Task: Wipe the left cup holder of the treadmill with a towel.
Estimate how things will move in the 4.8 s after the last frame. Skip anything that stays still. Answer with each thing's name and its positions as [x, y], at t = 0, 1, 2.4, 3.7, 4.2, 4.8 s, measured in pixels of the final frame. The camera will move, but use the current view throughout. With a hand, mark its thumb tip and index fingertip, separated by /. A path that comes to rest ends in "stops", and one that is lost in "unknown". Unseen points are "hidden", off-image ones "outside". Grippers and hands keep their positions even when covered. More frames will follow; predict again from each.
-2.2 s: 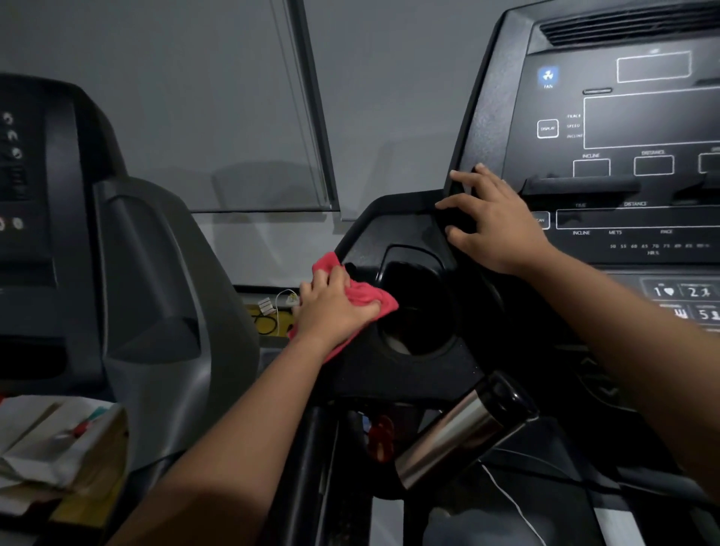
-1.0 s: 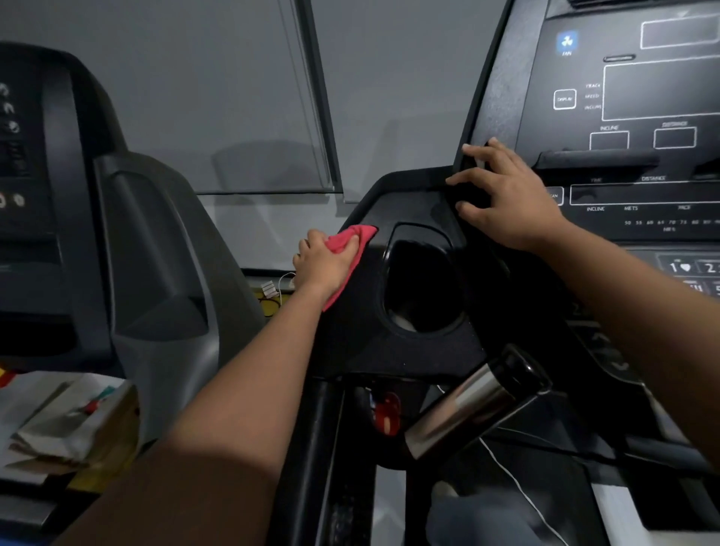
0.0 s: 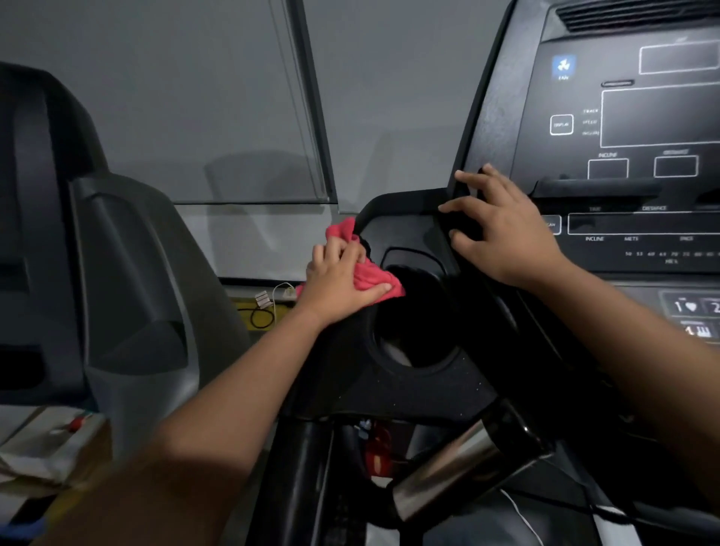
pink towel: [362, 270] [331, 267] [326, 286] [352, 303] [333, 356] [324, 364]
left hand: [389, 284]/[361, 259] [339, 247]/[324, 261] [388, 299]/[361, 264] [377, 319]/[355, 299] [362, 367]/[386, 343] [376, 380]/[397, 339]

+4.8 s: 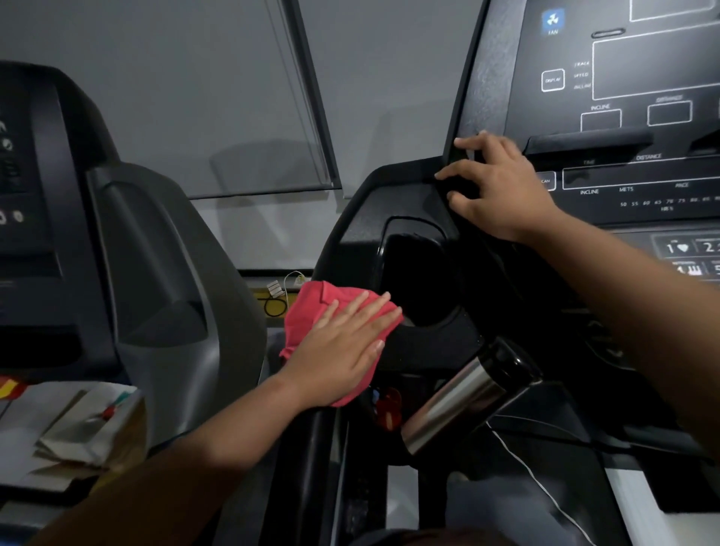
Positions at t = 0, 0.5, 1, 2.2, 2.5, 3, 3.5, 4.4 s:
pink towel: [332, 326] [329, 329] [332, 322] [332, 326] [338, 338] [371, 348] [394, 346] [404, 351]
left hand: [381, 338]/[400, 302] [386, 346]/[395, 308] [403, 320]/[405, 304] [405, 329]/[407, 299] [397, 340]/[407, 302] [412, 361]/[413, 299] [424, 377]/[435, 321] [450, 338]/[464, 326]

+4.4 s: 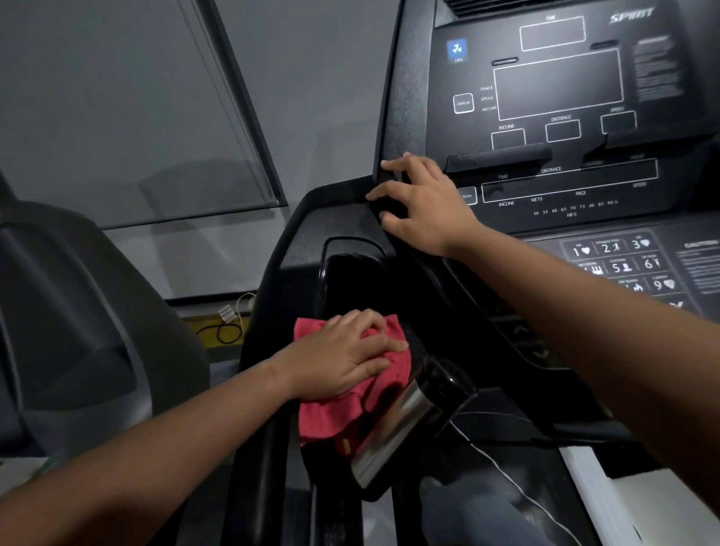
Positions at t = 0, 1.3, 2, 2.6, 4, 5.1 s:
pink towel: [351, 377] [376, 350] [382, 334] [383, 364] [320, 344] [318, 236]
left hand: [393, 360]/[408, 343] [432, 334]/[399, 294] [423, 300]/[397, 283] [444, 342]/[409, 299] [339, 382]/[348, 349] [357, 239]/[327, 227]
right hand: [383, 213]/[371, 197] [389, 225]/[370, 201] [388, 225]/[371, 202] [387, 224]/[370, 201] [388, 225]/[370, 200] [389, 226]/[380, 219]

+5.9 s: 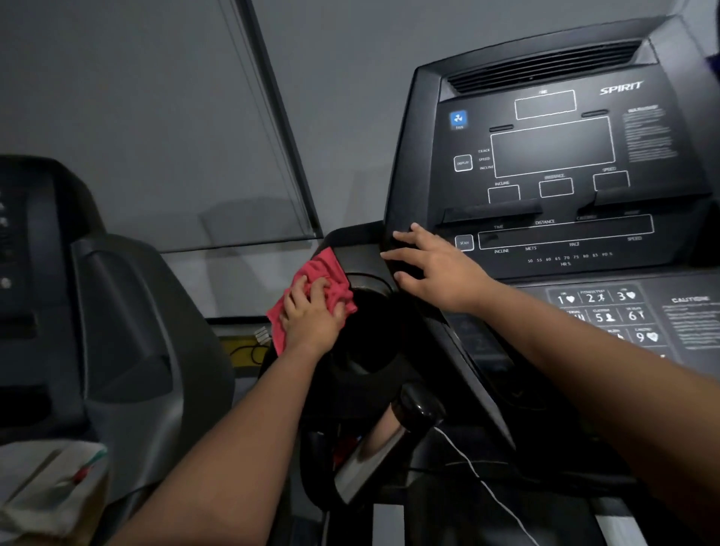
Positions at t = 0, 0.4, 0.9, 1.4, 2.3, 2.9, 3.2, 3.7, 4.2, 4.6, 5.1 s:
pink towel: [315, 293] [306, 329] [317, 312] [325, 308] [334, 386] [332, 324] [343, 382] [379, 361] [367, 309] [361, 294] [350, 291]
left hand: [340, 301]/[321, 280] [333, 343]/[323, 319] [349, 330]/[324, 288] [354, 311]/[361, 286] [391, 358]/[371, 355] [357, 357]/[361, 322] [367, 366]/[354, 361] [388, 331]/[403, 337] [373, 299]/[393, 303] [390, 295]/[388, 291] [384, 283]/[389, 292]
right hand: [395, 273]/[382, 248] [396, 273]/[382, 250] [395, 273]/[380, 253] [392, 274]/[379, 254] [396, 274]/[381, 256] [396, 275]/[383, 257] [397, 275]/[382, 258] [404, 273]/[386, 265] [393, 278]/[382, 263] stops

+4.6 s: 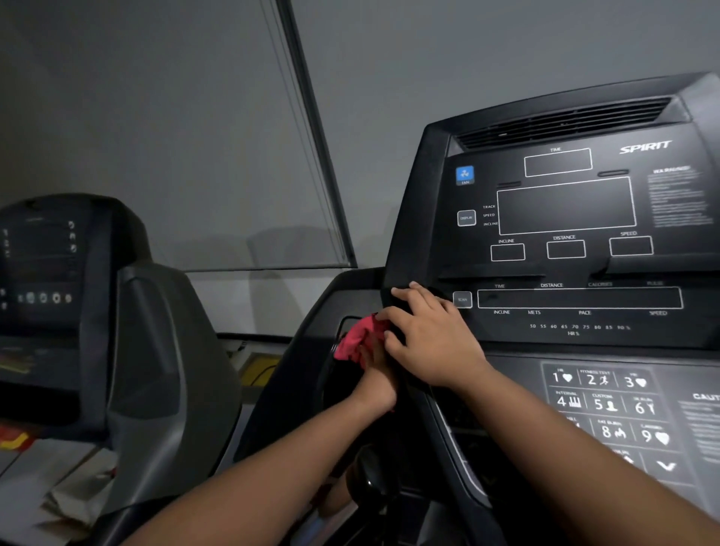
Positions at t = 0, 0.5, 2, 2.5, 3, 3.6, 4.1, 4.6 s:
pink towel: [361, 338] [352, 333] [345, 372] [354, 417] [369, 412] [355, 332] [366, 339] [378, 418]
left hand: [389, 343]/[390, 337] [385, 329]/[392, 337] [363, 412]/[355, 378] [382, 407]/[372, 399] [372, 388]/[380, 399] [386, 333]/[396, 338] [395, 364]/[384, 349] [368, 435]/[379, 432]

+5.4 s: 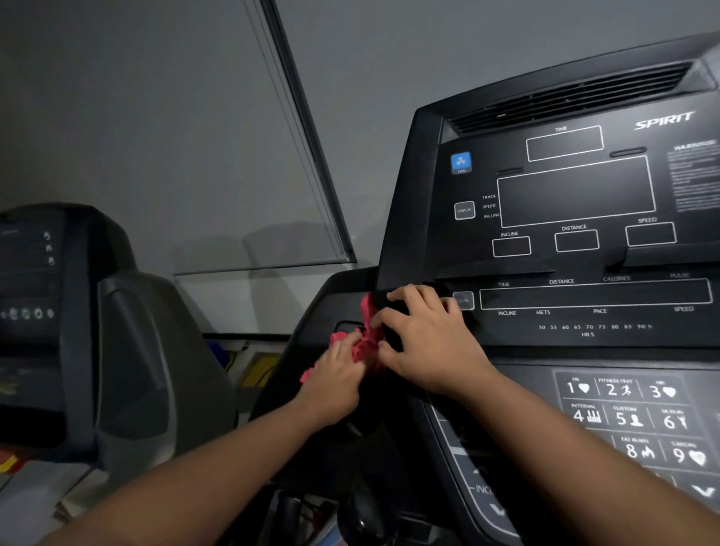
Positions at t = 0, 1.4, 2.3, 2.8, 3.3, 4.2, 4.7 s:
pink towel: [358, 343] [365, 313] [317, 306] [297, 316] [309, 364] [347, 422] [343, 424]
left hand: [354, 377]/[367, 346] [377, 360]/[373, 313] [327, 312]/[304, 296] [299, 311]/[294, 314] [316, 382]/[308, 359] [349, 419]/[347, 400] [354, 413]/[341, 403]

